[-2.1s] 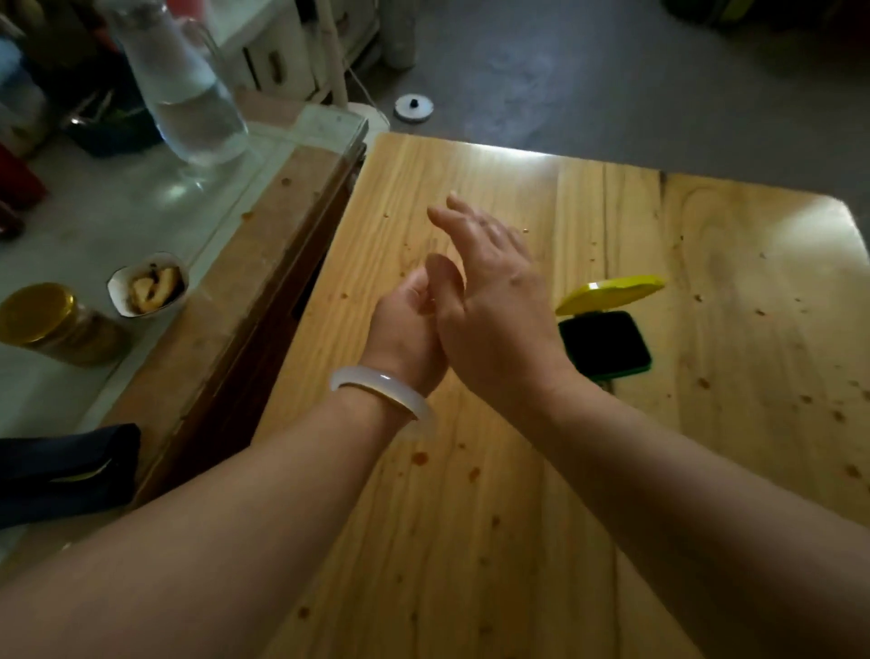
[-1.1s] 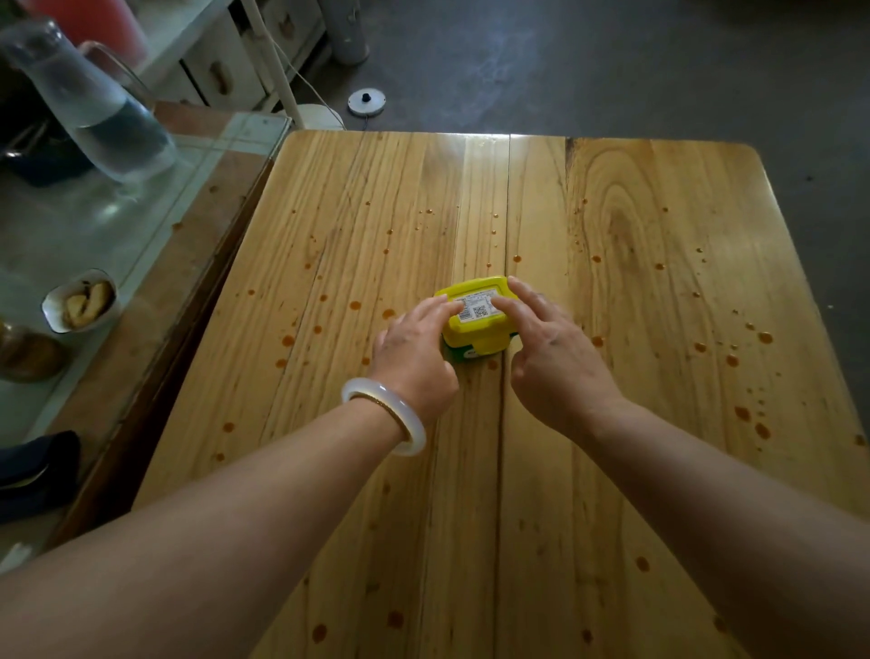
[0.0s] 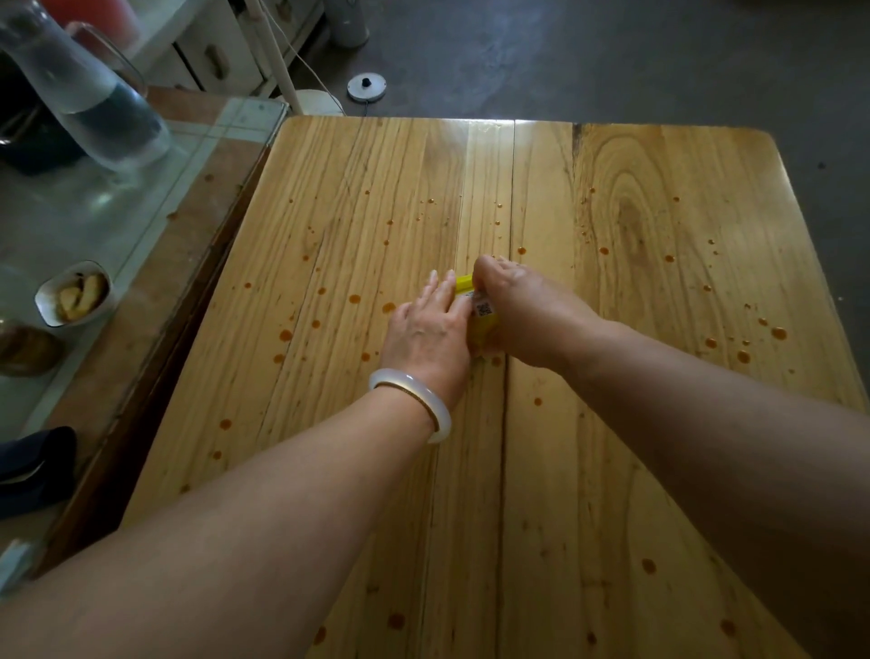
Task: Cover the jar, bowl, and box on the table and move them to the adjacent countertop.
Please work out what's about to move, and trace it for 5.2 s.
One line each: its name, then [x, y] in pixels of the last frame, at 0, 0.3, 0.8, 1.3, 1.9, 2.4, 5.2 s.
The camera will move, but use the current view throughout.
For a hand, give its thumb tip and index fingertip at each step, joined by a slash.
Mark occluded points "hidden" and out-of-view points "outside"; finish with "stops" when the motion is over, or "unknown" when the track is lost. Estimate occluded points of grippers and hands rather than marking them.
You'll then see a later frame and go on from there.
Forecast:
green box with yellow lid: [477, 312] [482, 315] hidden hidden [473, 323] [363, 327] [62, 334]
left hand: [469, 332]/[476, 277] [466, 319]/[470, 284] [484, 315]/[469, 282] [481, 315]/[468, 286] [469, 338]/[462, 272] [374, 360]/[346, 282] [4, 475]/[42, 420]
right hand: [479, 344]/[474, 284] [480, 336]/[470, 276] [479, 315]/[467, 270] [478, 321]/[465, 265] [473, 342]/[464, 274] [379, 352]/[359, 259] [71, 390]/[104, 370]

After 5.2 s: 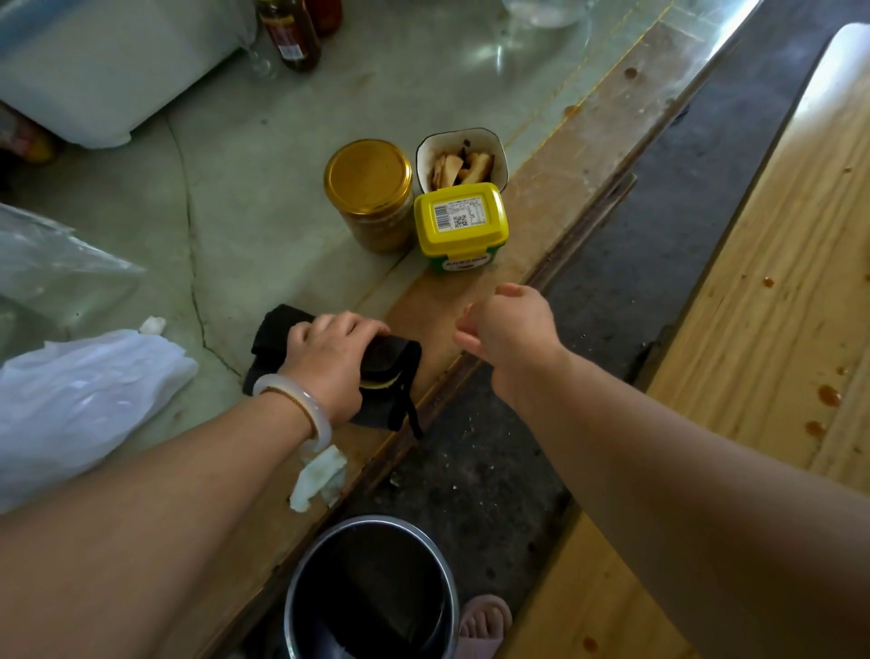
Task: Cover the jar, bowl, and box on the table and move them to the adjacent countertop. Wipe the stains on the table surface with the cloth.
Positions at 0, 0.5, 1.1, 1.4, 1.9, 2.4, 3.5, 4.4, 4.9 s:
dark gray and yellow cloth: [340, 367] [393, 392] outside outside outside outside outside outside outside
left hand: [348, 370]/[393, 321] [380, 357]/[372, 350] [847, 546]/[656, 458] outside outside [516, 606]/[521, 590] [512, 581]/[517, 560] [518, 594]/[514, 562] [518, 591]/[513, 562]
right hand: [467, 314]/[482, 295] [453, 393]/[467, 331] [688, 506]/[654, 460] outside outside/[789, 592] outside/[577, 643] outside outside/[612, 645] [674, 651]/[631, 566]

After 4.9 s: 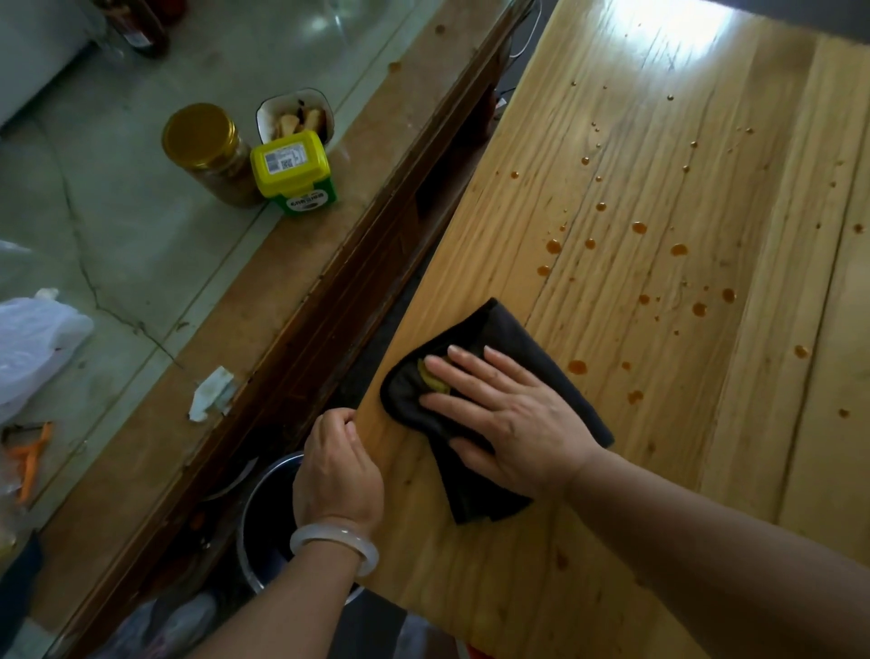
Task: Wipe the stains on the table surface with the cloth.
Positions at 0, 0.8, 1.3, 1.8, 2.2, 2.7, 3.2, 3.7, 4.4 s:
dark gray and yellow cloth: [489, 408] [532, 431] [571, 356] [569, 269] [555, 270] [549, 210] [565, 270] [585, 330] [604, 220]
left hand: [346, 421]/[352, 410] [370, 407]/[365, 385] [481, 288]/[474, 258] [479, 303]/[467, 263] [479, 312]/[469, 279] [478, 307]/[469, 269] [480, 307]/[469, 268] [480, 301]/[468, 270] [485, 302]/[470, 267]
right hand: [452, 435]/[425, 389] [492, 462]/[464, 413] [522, 357]/[513, 309] [527, 261]/[520, 222] [516, 275]/[492, 245] [498, 204]/[502, 166] [525, 256]/[529, 212] [536, 325]/[538, 277] [562, 212]/[571, 169]

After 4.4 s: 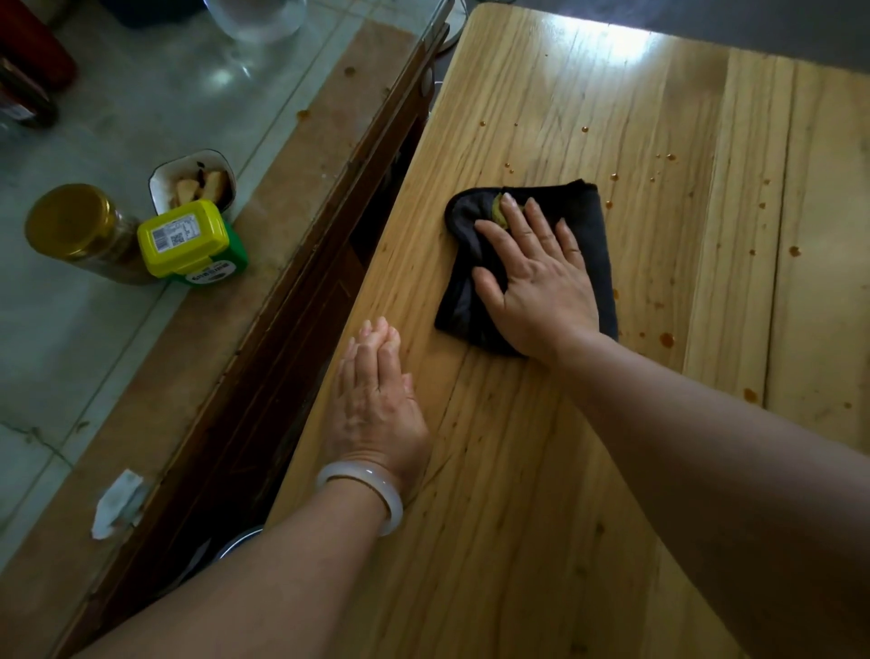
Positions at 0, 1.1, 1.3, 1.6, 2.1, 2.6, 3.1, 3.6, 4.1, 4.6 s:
dark gray and yellow cloth: [527, 268] [563, 350] [573, 306] [597, 248] [593, 168] [512, 165] [586, 176] [582, 280] [631, 182] [646, 178]
left hand: [403, 376]/[389, 333] [421, 358]/[409, 319] [475, 287]/[465, 245] [489, 265]/[472, 219] [493, 260]/[472, 219] [485, 271]/[465, 249] [490, 264]/[471, 229] stops
right hand: [480, 264]/[486, 214] [509, 350]/[505, 296] [522, 301]/[523, 251] [554, 234]/[562, 188] [553, 154]/[568, 107] [471, 156]/[459, 123] [551, 161]/[558, 122] [537, 262]/[546, 215] [593, 165]/[609, 125] [605, 163]/[616, 121]

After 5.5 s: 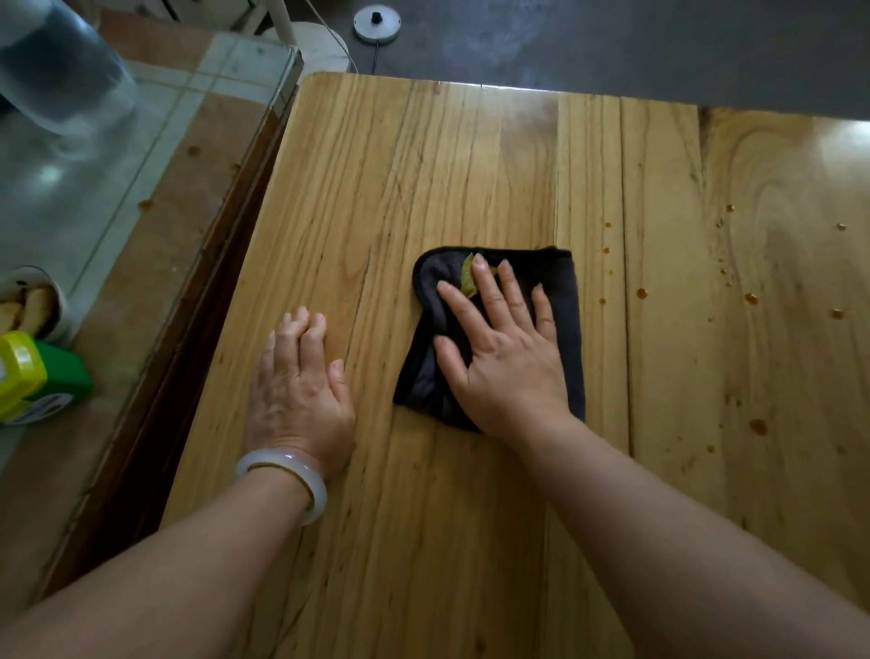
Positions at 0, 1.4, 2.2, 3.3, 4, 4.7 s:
dark gray and yellow cloth: [492, 340] [527, 426] [602, 261] [637, 368] [685, 247] [672, 336]
left hand: [333, 364]/[316, 322] [336, 359]/[317, 316] [509, 330]/[479, 279] [505, 332]/[476, 286] [510, 330]/[477, 283] [517, 331]/[476, 285]
right hand: [441, 334]/[449, 274] [479, 413]/[488, 347] [562, 251]/[570, 203] [586, 357]/[594, 298] [644, 233]/[657, 188] [621, 325]/[630, 269]

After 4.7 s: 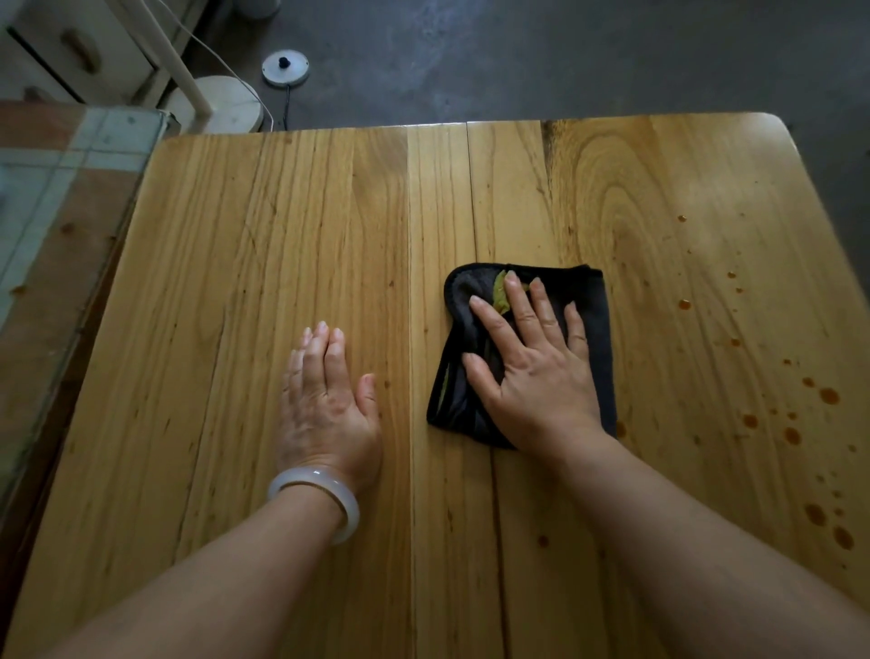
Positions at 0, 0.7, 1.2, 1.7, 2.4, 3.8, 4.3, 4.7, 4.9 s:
dark gray and yellow cloth: [525, 353] [553, 242] [554, 365] [548, 446] [566, 318] [606, 471] [682, 371] [662, 459] [613, 495]
left hand: [369, 373]/[335, 330] [370, 377]/[337, 333] [365, 375]/[333, 331] [365, 374]/[333, 331] [362, 374]/[331, 332] [543, 502]/[460, 413] [526, 268]/[557, 282] [591, 432]/[579, 437] [540, 443]/[530, 450]
right hand: [472, 351]/[480, 292] [513, 233]/[518, 192] [511, 355]/[516, 299] [493, 442]/[501, 374] [527, 313]/[520, 266] [712, 356]/[681, 352] outside [745, 368]/[712, 384] [691, 396]/[675, 396]

